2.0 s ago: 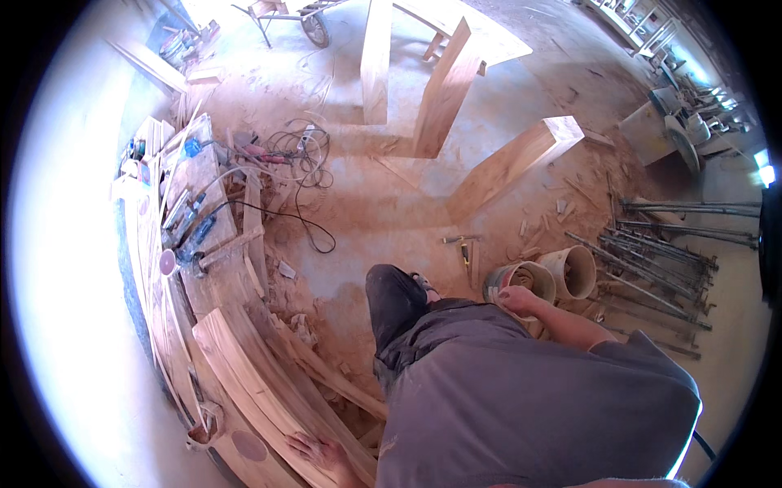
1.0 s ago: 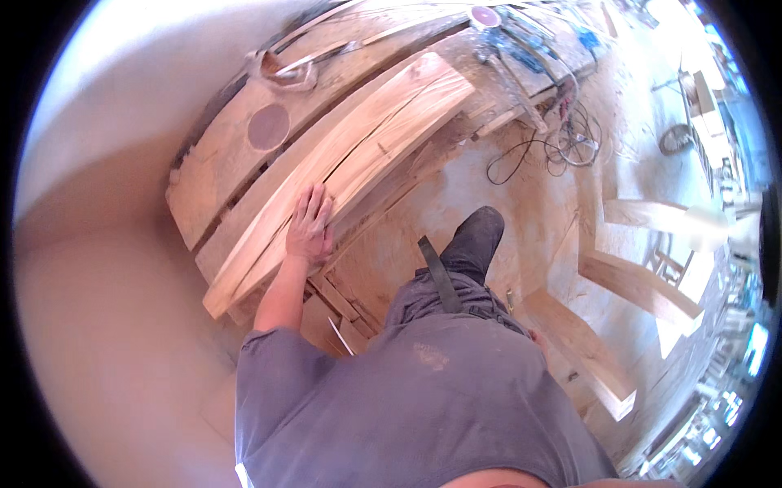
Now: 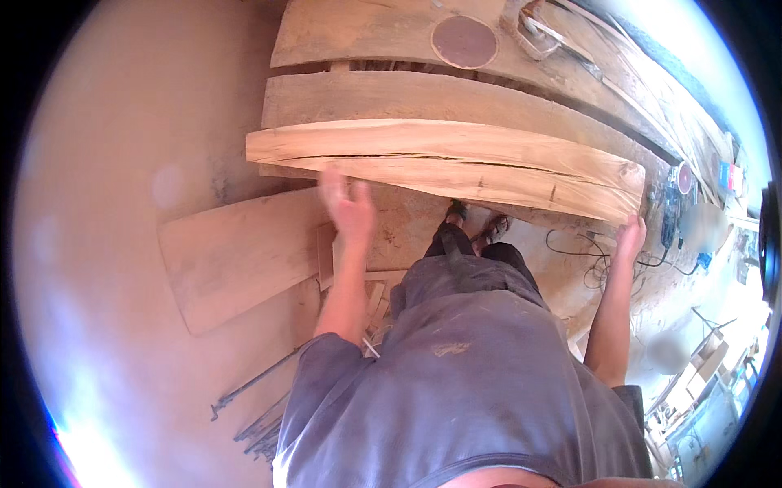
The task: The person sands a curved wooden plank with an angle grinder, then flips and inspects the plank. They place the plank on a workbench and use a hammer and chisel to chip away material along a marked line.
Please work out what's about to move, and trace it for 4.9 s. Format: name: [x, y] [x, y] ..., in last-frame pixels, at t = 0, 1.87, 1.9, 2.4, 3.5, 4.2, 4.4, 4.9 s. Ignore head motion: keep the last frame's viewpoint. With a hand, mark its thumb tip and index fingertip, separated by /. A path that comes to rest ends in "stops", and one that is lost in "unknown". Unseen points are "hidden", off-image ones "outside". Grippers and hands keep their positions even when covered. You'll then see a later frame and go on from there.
curved cracked wooden plank: [452, 162] [476, 162] stops
wooden-handled hatchet hammer: [622, 226] [622, 226] [622, 226] [627, 221] [606, 239] [625, 290] [624, 279] [617, 277]
flat metal chisel blade: hidden [572, 64] [572, 64] [572, 64] [562, 61] [611, 177] [604, 223] [584, 233]
left hand: [356, 188]/[332, 170] [460, 99]/[459, 82] [489, 94]/[488, 79] [554, 73]/[571, 64] [556, 64]/[561, 64] [614, 173]/[613, 177] [611, 210]/[608, 220] [588, 219]/[587, 229]
right hand: [627, 210]/[629, 210] [613, 252]/[622, 248] [615, 252]/[624, 249] [616, 261]/[618, 254] [586, 275]/[589, 276] [597, 289]/[599, 292] [609, 273]/[609, 272] [592, 276]/[599, 274]

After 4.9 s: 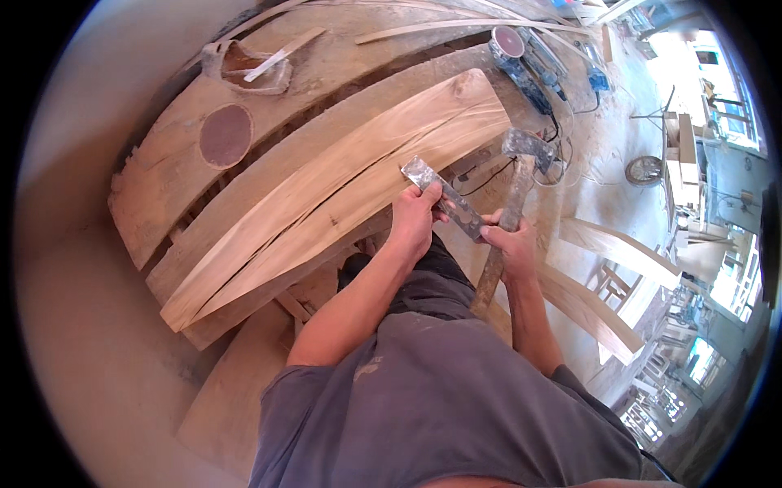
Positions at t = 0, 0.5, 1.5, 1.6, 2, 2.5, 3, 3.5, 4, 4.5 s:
wooden-handled hatchet hammer: [513, 205] [524, 188] [459, 253] [448, 261] [421, 295] [394, 320] [328, 370] [233, 430] [231, 458] [308, 370]
flat metal chisel blade: [444, 199] [451, 189] [337, 256] [335, 257] [316, 264] [290, 281] [288, 284] [282, 276] [283, 270] [192, 295]
left hand: [437, 181]/[445, 190] [463, 213]/[484, 189] [359, 275]/[363, 262] [356, 275]/[360, 264] [345, 279]/[339, 268] [314, 295]/[313, 287] [307, 295]/[304, 283] [295, 286]/[297, 271] [296, 283]/[298, 264] [208, 290]/[205, 292]
right hand: [484, 228]/[491, 218] [488, 210]/[493, 204] [462, 250]/[471, 253] [455, 256]/[465, 259] [435, 289]/[447, 291] [415, 305]/[425, 310] [377, 336]/[385, 342] [338, 363]/[341, 364] [347, 388]/[348, 387] [366, 341]/[373, 335]

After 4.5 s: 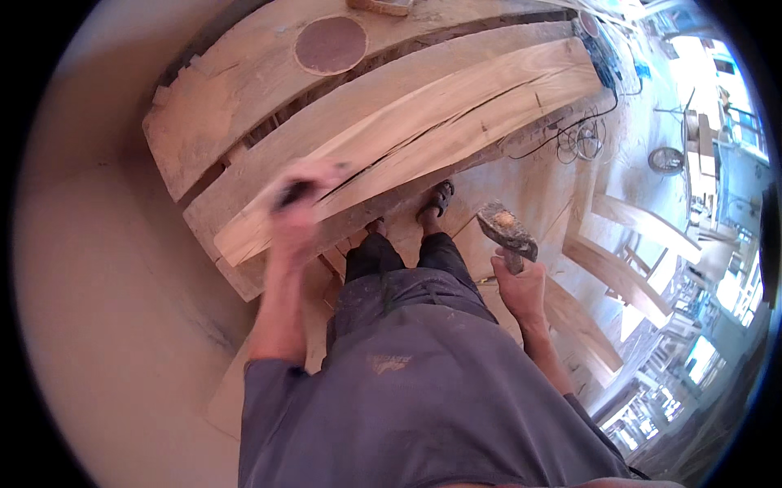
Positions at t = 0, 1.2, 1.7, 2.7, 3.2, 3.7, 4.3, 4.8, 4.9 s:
wooden-handled hatchet hammer: [512, 254] [502, 251] [547, 230] [519, 229] [512, 259] [524, 262] [503, 270] stops
flat metal chisel blade: [312, 184] [430, 182] [433, 153] [433, 165] [424, 170] [421, 170] [371, 195] [439, 182] [439, 180]
left hand: [329, 184]/[334, 180] [459, 200]/[455, 193] [444, 157]/[455, 149] [453, 177]/[455, 169] [441, 183]/[446, 176] [434, 177]/[436, 172] [403, 202]/[406, 173] [458, 202]/[466, 186] [458, 196]/[468, 178]
right hand: [497, 258]/[500, 253] [481, 269]/[485, 265] [499, 229]/[505, 212] [485, 239]/[497, 228] [495, 275]/[503, 263] [510, 279]/[513, 271] [488, 288]/[494, 281] stops

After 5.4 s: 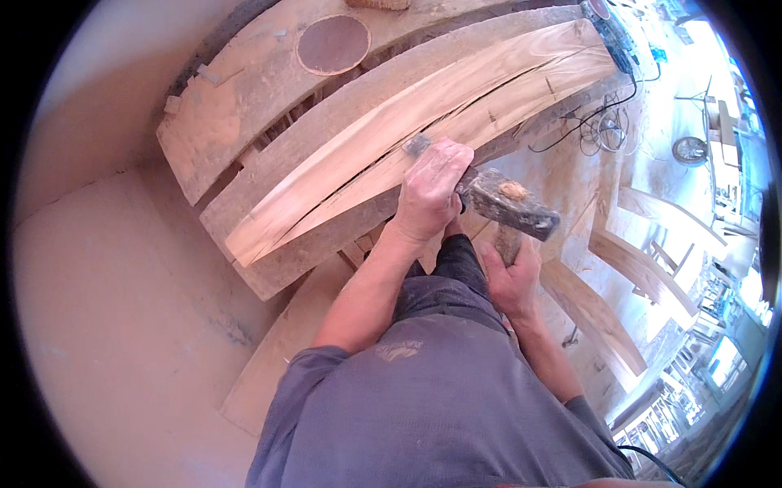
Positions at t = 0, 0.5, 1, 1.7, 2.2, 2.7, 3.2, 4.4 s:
wooden-handled hatchet hammer: [508, 232] [524, 268] [488, 243] [539, 280] [501, 225] [532, 289] [526, 274] [505, 266]
flat metal chisel blade: [436, 168] [437, 176] [435, 172] [449, 165] [436, 163] [450, 141] [449, 155] [432, 190]
left hand: [458, 179]/[471, 155] [456, 195]/[466, 171] [453, 190]/[463, 166] [471, 180]/[481, 165] [467, 181]/[474, 161] [476, 156]/[484, 139] [468, 178]/[487, 159] [463, 224]/[480, 210]
right hand: [486, 251]/[498, 235] [481, 268]/[486, 256] [474, 258]/[479, 245] [484, 265]/[493, 260] [477, 240]/[487, 222] [511, 302]/[516, 296] [509, 292]/[515, 284] [488, 286]/[498, 280]

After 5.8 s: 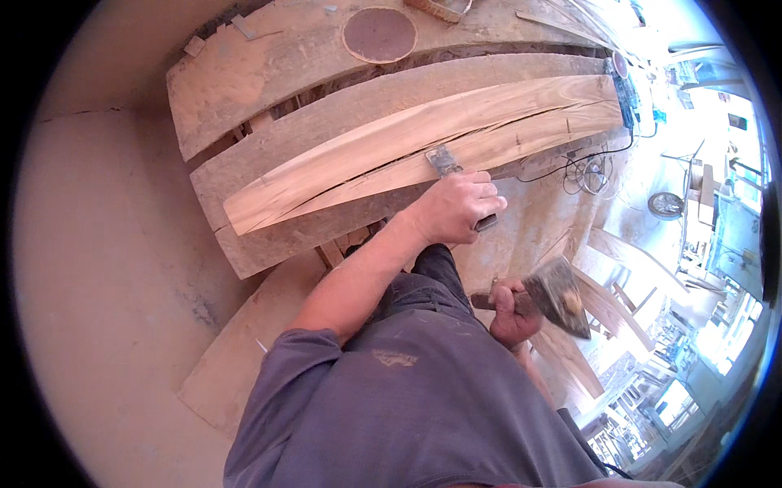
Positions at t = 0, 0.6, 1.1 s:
wooden-handled hatchet hammer: [538, 300] [529, 281] [529, 286]

